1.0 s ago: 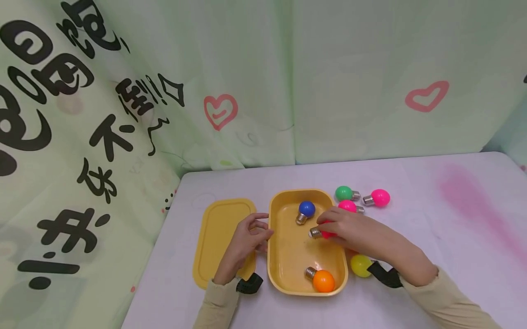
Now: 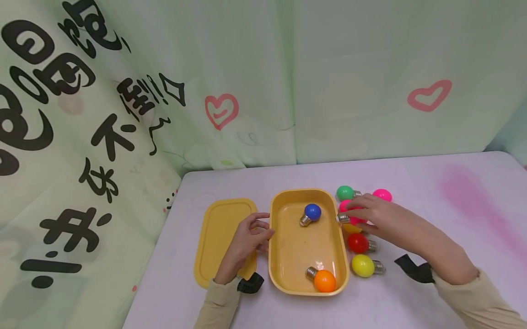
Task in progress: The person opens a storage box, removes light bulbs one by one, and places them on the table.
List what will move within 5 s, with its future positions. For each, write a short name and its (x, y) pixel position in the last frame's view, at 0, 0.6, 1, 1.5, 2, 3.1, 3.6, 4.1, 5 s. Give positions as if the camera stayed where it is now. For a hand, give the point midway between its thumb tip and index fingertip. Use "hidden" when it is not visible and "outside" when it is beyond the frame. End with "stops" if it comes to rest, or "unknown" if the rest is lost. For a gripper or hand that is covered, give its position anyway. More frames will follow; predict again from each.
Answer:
pink light bulb: (352, 218) (370, 215) (379, 214) (384, 216) (384, 215) hidden hidden (386, 215) (386, 215)
right hand: (355, 228) (371, 223) (380, 222) (383, 224) (383, 223) (356, 217) (343, 218) (331, 215) (317, 217)

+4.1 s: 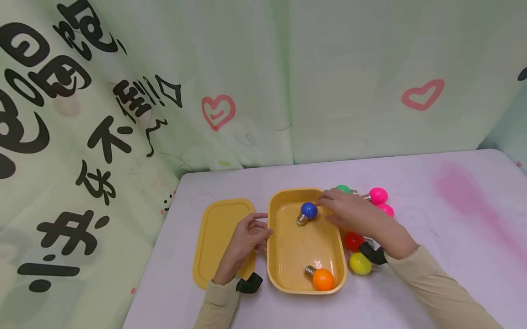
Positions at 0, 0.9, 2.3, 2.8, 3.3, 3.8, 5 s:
blue light bulb: (308, 212) (308, 215) (317, 214) (327, 211) (343, 211) (362, 215) (387, 229)
right hand: (328, 214) (315, 216) (321, 219) (334, 216) (349, 216) (367, 220) (389, 234)

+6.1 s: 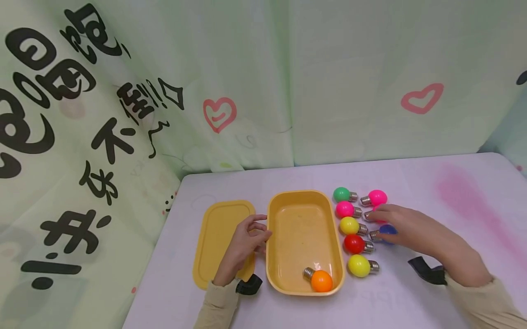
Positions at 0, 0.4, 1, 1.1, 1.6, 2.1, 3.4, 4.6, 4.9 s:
orange light bulb: (319, 280) (319, 280) (319, 280) (319, 280) (319, 280) (319, 280) (319, 274) (341, 251) (358, 249)
right hand: (374, 233) (357, 231) (337, 238) (335, 240) (324, 249) (315, 266) (318, 277) (341, 256) (356, 254)

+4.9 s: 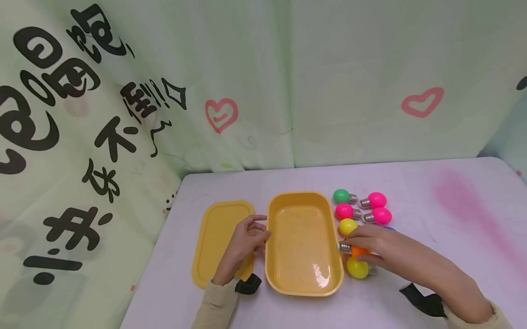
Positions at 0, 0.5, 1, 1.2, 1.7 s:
orange light bulb: (357, 249) (379, 254) (392, 259) stops
right hand: (355, 254) (377, 261) (391, 265) (392, 267) (388, 266)

